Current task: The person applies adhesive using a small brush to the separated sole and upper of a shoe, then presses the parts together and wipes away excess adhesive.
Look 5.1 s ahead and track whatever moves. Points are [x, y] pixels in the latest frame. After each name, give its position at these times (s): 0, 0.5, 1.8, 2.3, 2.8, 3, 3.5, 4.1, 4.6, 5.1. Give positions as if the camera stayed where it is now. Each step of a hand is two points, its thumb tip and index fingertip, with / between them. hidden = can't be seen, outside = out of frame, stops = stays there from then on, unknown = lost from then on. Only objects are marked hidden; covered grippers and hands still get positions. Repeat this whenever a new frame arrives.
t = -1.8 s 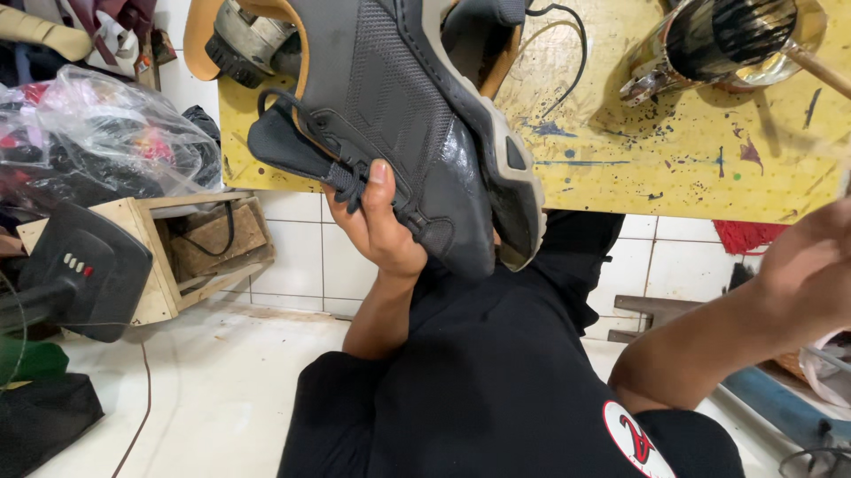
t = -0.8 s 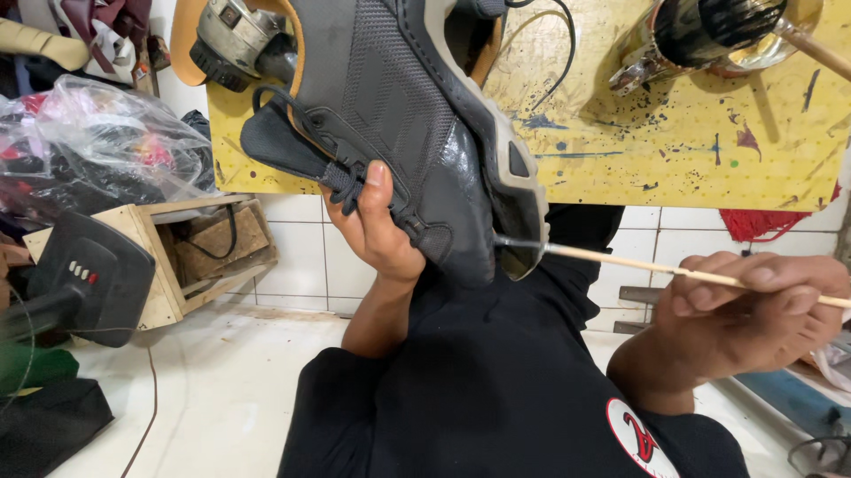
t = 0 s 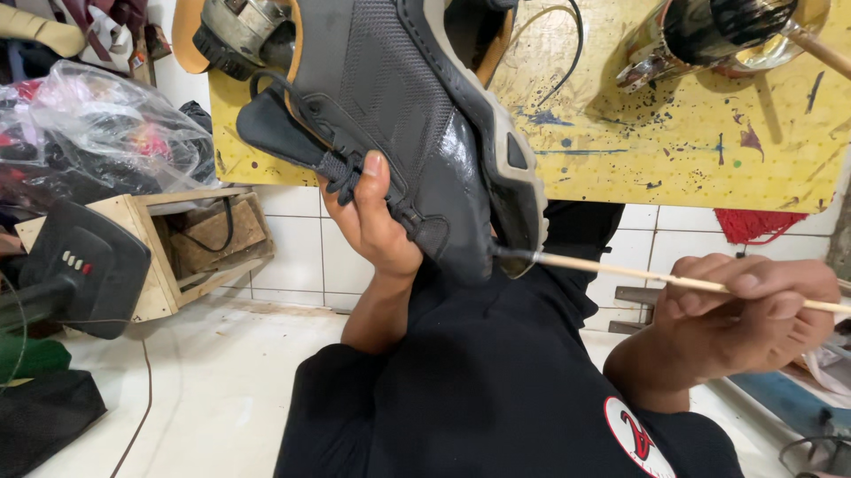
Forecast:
gray sneaker with detached sole: [402, 117] [398, 113] [379, 115] [344, 115] [346, 119] [348, 117] [337, 135] [335, 140] [356, 121] [375, 126]
thin long wooden-handled brush: [673, 280] [661, 297] [656, 307] [657, 309] [649, 302] [654, 296] [653, 292] [652, 277] [648, 264] [652, 251]
left hand: [371, 163]/[341, 127] [365, 150]/[337, 120] [344, 152]/[329, 132] [324, 175]/[319, 167] [332, 181]/[320, 164] [333, 178]/[327, 166] [374, 199]/[349, 200] [379, 201]/[350, 206] [343, 180]/[282, 167] [347, 168]/[225, 166]
right hand: [793, 294]/[744, 292] [775, 310]/[727, 302] [769, 350]/[730, 329] [744, 363]/[715, 340] [730, 346]/[706, 323] [755, 353]/[728, 326] [733, 341]/[707, 318] [744, 321]/[717, 302] [742, 315]/[715, 293] [750, 288]/[721, 276]

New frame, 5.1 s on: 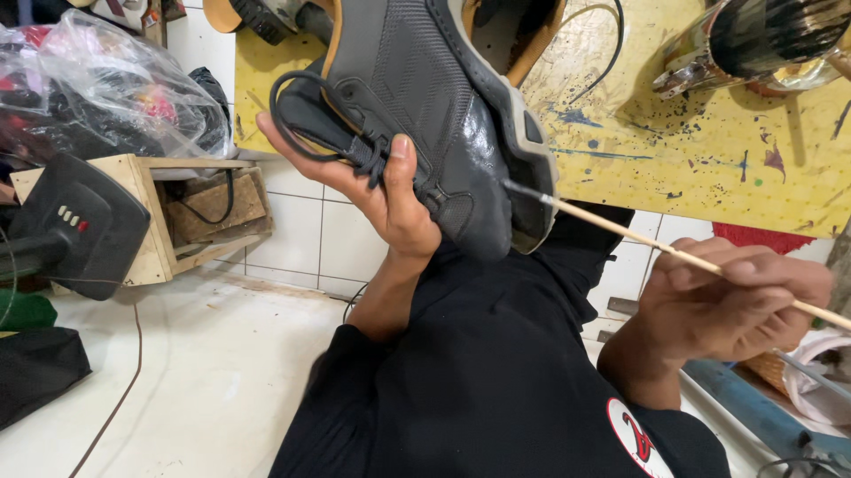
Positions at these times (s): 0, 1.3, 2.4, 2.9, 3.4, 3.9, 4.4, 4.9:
gray sneaker with detached sole: [423, 100] [383, 98] [381, 98] [378, 101] [368, 106] [357, 112] stops
thin long wooden-handled brush: [683, 255] [671, 303] [682, 279] [681, 274] [675, 258] [677, 245] [667, 228] [646, 216]
left hand: [391, 139]/[264, 124] [339, 133]/[299, 113] [348, 138]/[304, 123] [357, 151]/[315, 140] [353, 158]/[315, 153] [357, 169]/[333, 165] [361, 173]/[347, 152] [359, 166]/[333, 136]
right hand: [783, 299]/[751, 286] [749, 356]/[714, 323] [747, 325]/[721, 299] [741, 304]/[717, 286] [749, 297]/[721, 268] [745, 276]/[709, 245] [733, 256]/[699, 230] [697, 244]/[677, 223]

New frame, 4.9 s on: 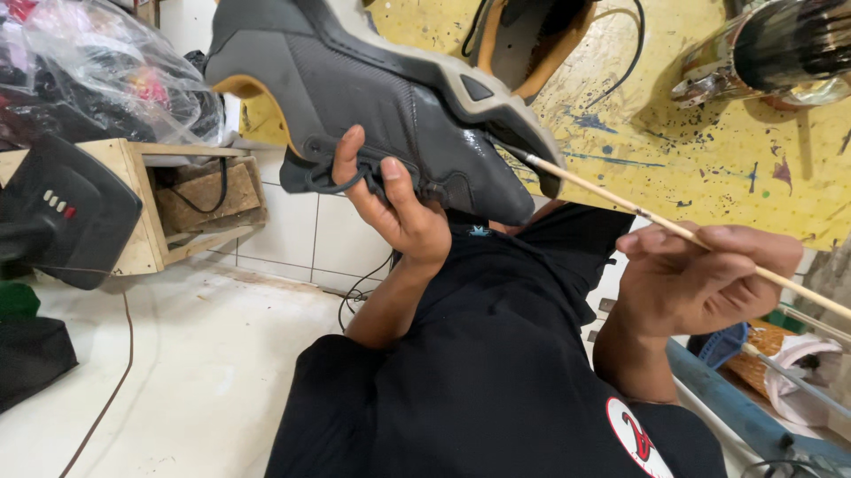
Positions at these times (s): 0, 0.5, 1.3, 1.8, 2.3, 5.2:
gray sneaker with detached sole: [383, 106] [401, 101] [425, 127] [431, 122] [430, 121] [427, 200]
thin long wooden-handled brush: [681, 231] [683, 255] [694, 292] [697, 276] [704, 294] hidden
left hand: [383, 166]/[357, 134] [354, 150]/[357, 83] [334, 142]/[379, 82] [336, 146]/[377, 83] [331, 144]/[377, 88] [376, 192]/[359, 192]
right hand: [737, 263]/[711, 239] [708, 269]/[789, 302] [805, 357]/[732, 312] [753, 292]/[799, 295] [798, 333]/[759, 309] unknown

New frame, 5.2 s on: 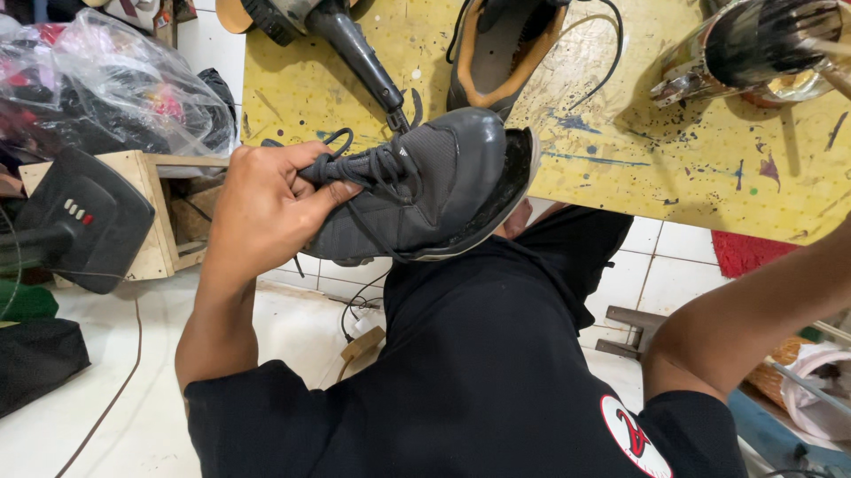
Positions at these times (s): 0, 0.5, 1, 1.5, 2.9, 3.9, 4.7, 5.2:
gray sneaker with detached sole: [406, 193] [413, 191] [412, 192] [426, 193] [416, 196] [416, 201] stops
thin long wooden-handled brush: hidden hidden [752, 220] [651, 266] [663, 276] [681, 272] stops
left hand: [356, 186]/[340, 186] [363, 178]/[348, 192] [365, 176]/[331, 193] [379, 176]/[347, 190] [369, 181]/[318, 188] [370, 186]/[343, 197] [363, 187]/[353, 190] [366, 192]/[366, 188]

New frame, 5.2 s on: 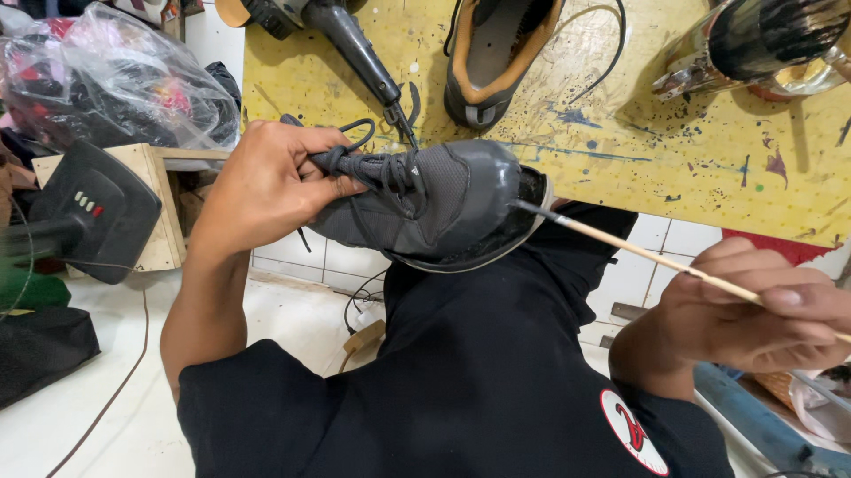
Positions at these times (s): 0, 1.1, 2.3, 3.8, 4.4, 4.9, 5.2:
gray sneaker with detached sole: [415, 199] [413, 191] [383, 146] [381, 147] [382, 138] [379, 124] [379, 121]
thin long wooden-handled brush: [691, 272] [695, 240] [674, 232] [663, 225] [657, 228] [655, 279] [665, 258]
left hand: [365, 187]/[365, 183] [345, 178]/[359, 161] [307, 175]/[347, 131] [280, 172]/[345, 140] [313, 140]/[348, 130] [295, 136]/[336, 111] [293, 131]/[334, 107]
right hand: [814, 336]/[753, 301] [827, 289]/[784, 264] [787, 223]/[743, 222] [775, 231]/[729, 226] [764, 239]/[719, 231] [759, 284]/[717, 269] [774, 276]/[733, 260]

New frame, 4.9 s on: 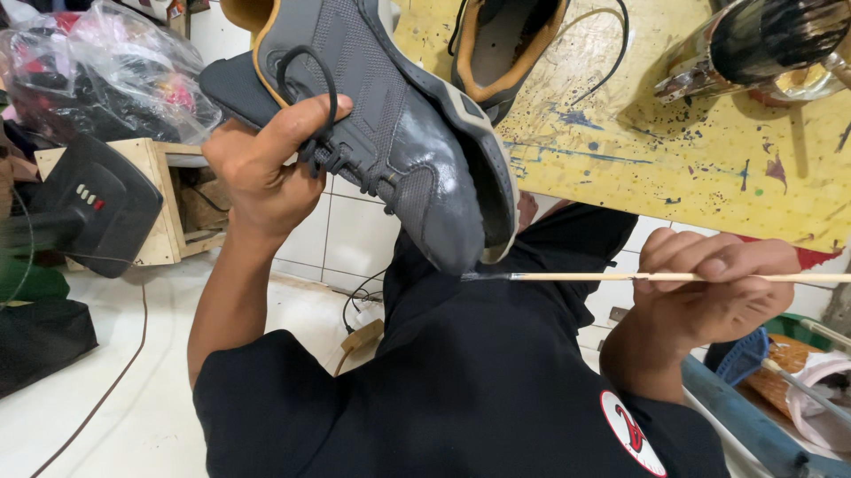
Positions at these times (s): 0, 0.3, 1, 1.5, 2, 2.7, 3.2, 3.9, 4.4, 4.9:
gray sneaker with detached sole: [383, 117] [383, 114] [386, 131] [386, 124] [382, 108] [381, 131] [402, 156] [415, 172] [415, 162] [417, 158]
thin long wooden-handled brush: [654, 276] [664, 255] [661, 221] [665, 241] [662, 271] [672, 259] [681, 269] [670, 267] [641, 277] [646, 278]
left hand: [298, 127]/[340, 103] [297, 122]/[338, 99] [298, 145]/[353, 122] [302, 137]/[352, 118] [311, 108]/[331, 93] [308, 144]/[334, 108] [313, 157]/[338, 126] [360, 163]/[355, 161] [359, 157]/[350, 163] [362, 151]/[353, 160]
right hand: [757, 281]/[715, 267] [772, 273]/[732, 258] [769, 226]/[725, 219] [769, 244]/[731, 235] [757, 285]/[718, 270] [753, 268]/[736, 264] [764, 308]/[736, 288] [748, 319]/[721, 287] [691, 313]/[668, 288] [694, 310]/[671, 288]

